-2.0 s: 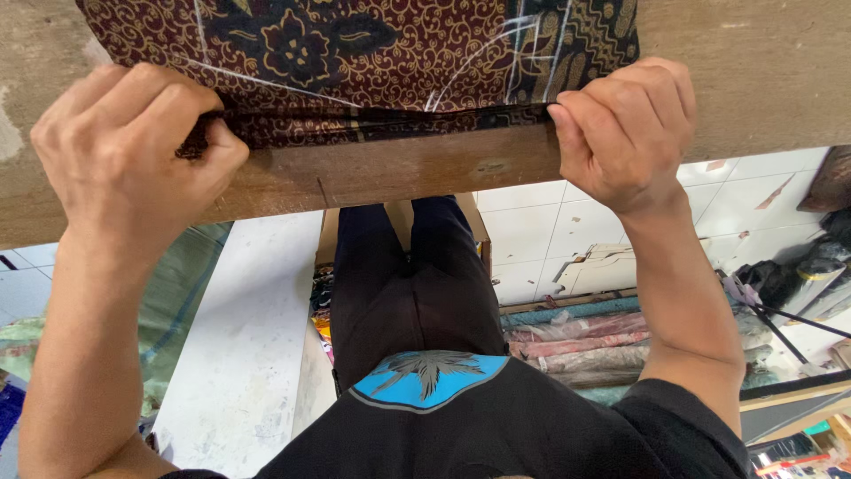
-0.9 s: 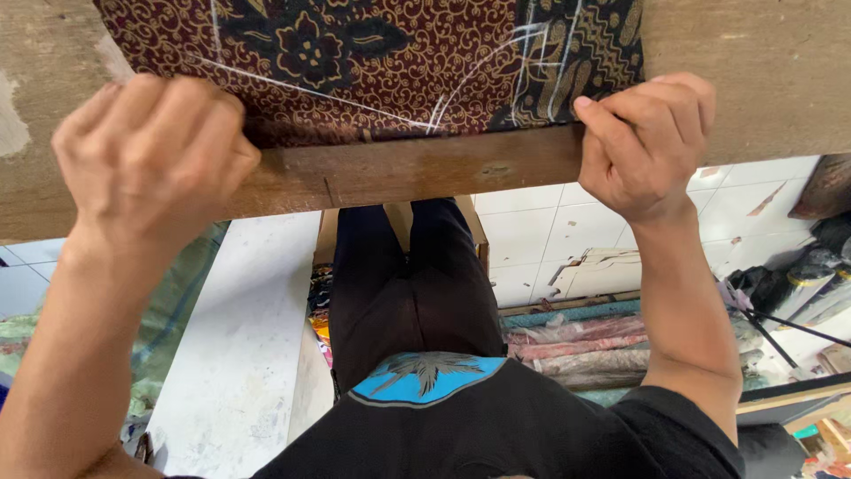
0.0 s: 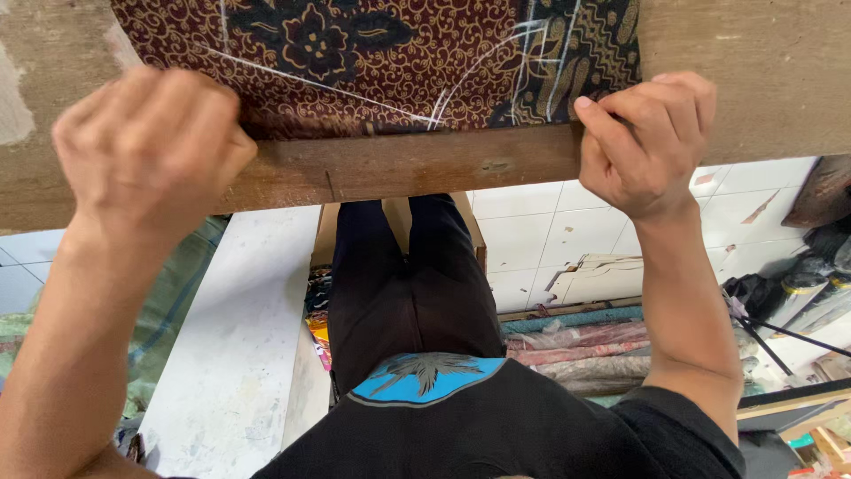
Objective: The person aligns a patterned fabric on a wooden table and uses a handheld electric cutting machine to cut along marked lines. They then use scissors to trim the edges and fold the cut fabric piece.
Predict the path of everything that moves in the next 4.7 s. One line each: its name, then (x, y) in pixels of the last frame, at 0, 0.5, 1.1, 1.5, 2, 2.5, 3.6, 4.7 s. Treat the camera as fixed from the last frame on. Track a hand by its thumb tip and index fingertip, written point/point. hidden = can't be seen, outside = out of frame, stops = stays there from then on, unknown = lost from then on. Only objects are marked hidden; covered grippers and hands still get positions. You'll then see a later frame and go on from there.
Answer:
patterned batik fabric with chalk lines: (383, 63) (386, 62) (386, 58) (380, 60) (392, 60) (386, 50) (390, 39) (389, 40)
left hand: (200, 112)/(206, 120) (218, 118)/(228, 108) (182, 105)/(201, 107) (221, 121)/(230, 106) (214, 107)/(212, 129) (235, 120)/(236, 97) (231, 104)/(236, 89) (229, 108)/(233, 91)
right hand: (603, 108)/(580, 105) (602, 94)/(593, 100) (570, 121)/(590, 104) (608, 94)/(591, 96) (590, 106)/(590, 104) (574, 86)/(594, 87) (595, 72)/(601, 76) (613, 77)/(600, 80)

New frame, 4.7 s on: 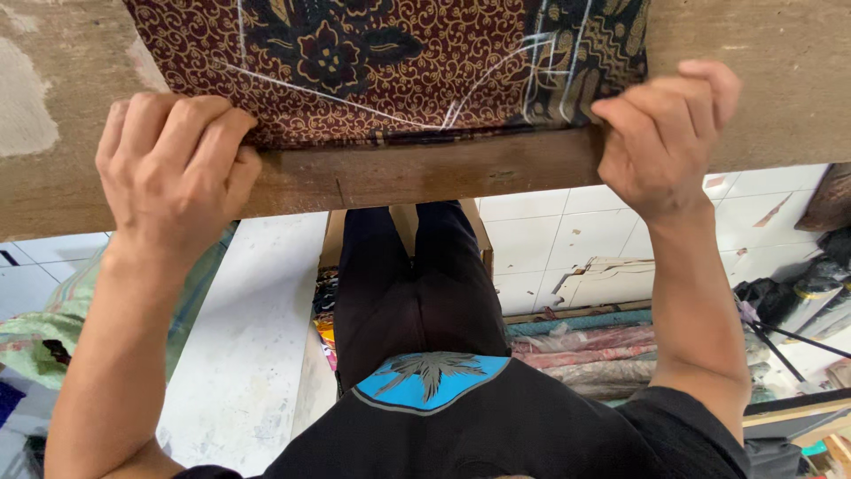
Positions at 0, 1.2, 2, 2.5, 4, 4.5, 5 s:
patterned batik fabric with chalk lines: (396, 67) (399, 54) (416, 51) (412, 47) (428, 51) (422, 39) outside
left hand: (240, 130)/(244, 115) (231, 110)/(247, 105) (233, 110)/(227, 99) (232, 114)/(242, 102) (251, 116)/(241, 119) (262, 108)/(248, 95) (250, 103)/(267, 92)
right hand: (616, 102)/(603, 105) (619, 94)/(603, 95) (589, 100)/(611, 93) (626, 88)/(606, 91) (626, 95)/(611, 100) (601, 88)/(630, 83) (632, 99)/(619, 96)

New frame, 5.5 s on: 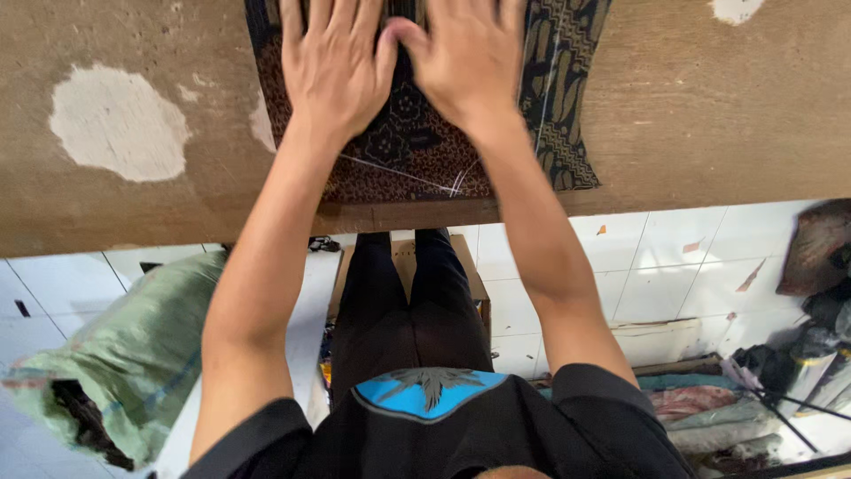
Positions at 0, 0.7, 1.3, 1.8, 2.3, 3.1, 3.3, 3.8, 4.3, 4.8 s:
patterned batik fabric with chalk lines: (425, 93) outside stops
right hand: (427, 28)/outside (560, 81)/(616, 40) (563, 83)/(617, 42) outside outside (596, 127)/(622, 100) (729, 150)/(775, 139) outside outside (838, 50)/(843, 63)

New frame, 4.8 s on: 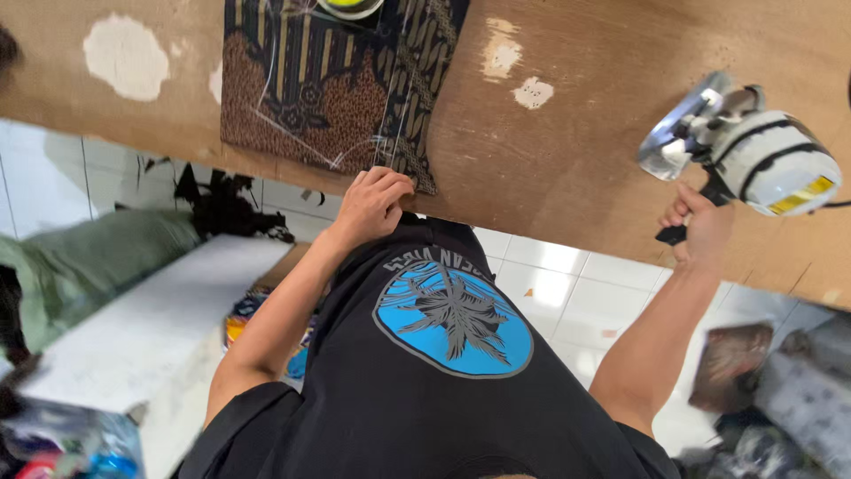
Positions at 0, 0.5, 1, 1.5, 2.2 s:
handheld electric fabric cutter: (742, 153) (711, 195) (646, 234) (540, 266) (507, 252)
left hand: (395, 200)/(407, 189) (484, 179)/(511, 171) (497, 178)/(528, 171) (516, 147)/(541, 151) (491, 123)/(519, 84)
right hand: (682, 184)/(684, 196) (639, 213)/(642, 231) (577, 251)/(574, 274) (508, 292)/(516, 298) (481, 274)/(486, 278)

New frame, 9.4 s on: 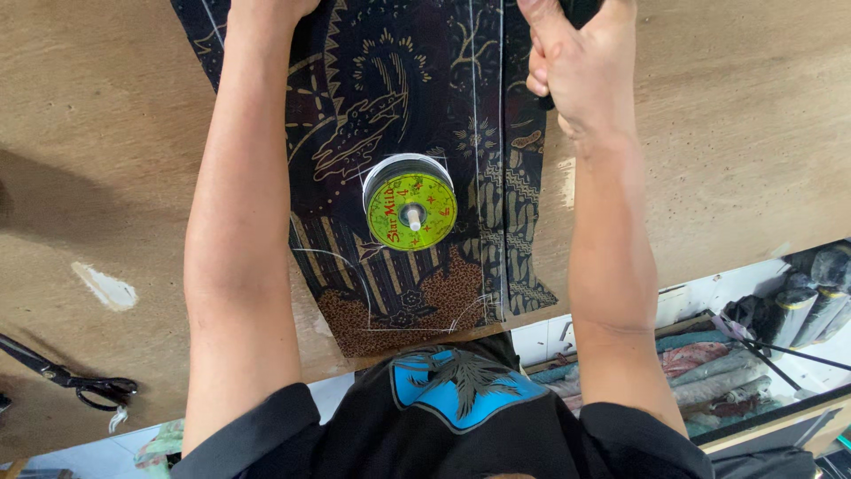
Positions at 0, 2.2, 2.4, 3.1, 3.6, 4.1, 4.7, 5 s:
handheld electric fabric cutter: (572, 16) (685, 124) (677, 133) (579, 133) (611, 248) (589, 393) (617, 277) (599, 227)
narrow dark fabric offcut strip: (527, 186) (513, 248) (534, 326) (413, 476) outside hidden hidden hidden
right hand: outside (682, 78)/(680, 91) (668, 85)/(668, 96) (616, 160)/(637, 176) (598, 251)/(605, 272) (571, 377)/(580, 405) (601, 300)/(610, 318) (576, 274)/(590, 286)

